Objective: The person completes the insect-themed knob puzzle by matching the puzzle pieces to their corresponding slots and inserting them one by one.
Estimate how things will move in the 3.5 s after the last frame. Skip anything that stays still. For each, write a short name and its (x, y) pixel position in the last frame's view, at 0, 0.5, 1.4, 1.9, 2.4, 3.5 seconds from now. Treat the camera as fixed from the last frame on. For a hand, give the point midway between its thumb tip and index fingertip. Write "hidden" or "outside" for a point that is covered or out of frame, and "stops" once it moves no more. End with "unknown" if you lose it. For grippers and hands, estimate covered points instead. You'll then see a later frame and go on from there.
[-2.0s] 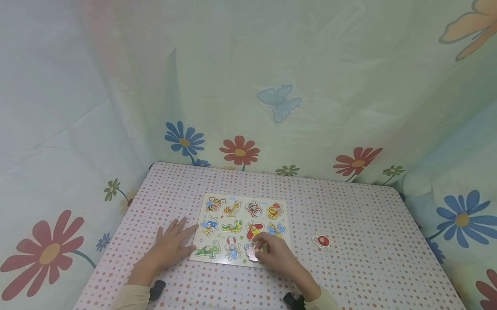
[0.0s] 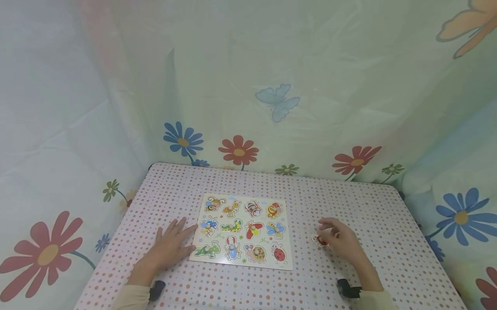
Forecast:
red ladybug puzzle piece: (321, 240) (321, 240) (319, 237) (301, 243) (280, 251) hidden
right hand: (330, 227) (329, 236) (329, 233) (311, 237) (290, 244) unknown

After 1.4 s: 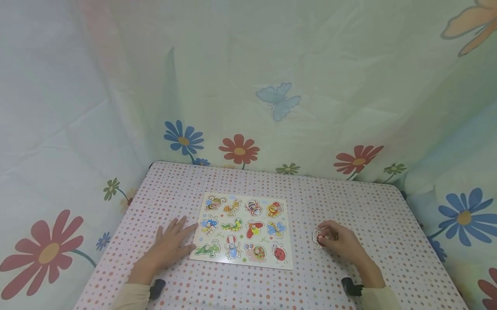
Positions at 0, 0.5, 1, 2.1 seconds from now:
red ladybug puzzle piece: (320, 237) (301, 243) (280, 250) hidden
right hand: (329, 232) (311, 237) (290, 244) unknown

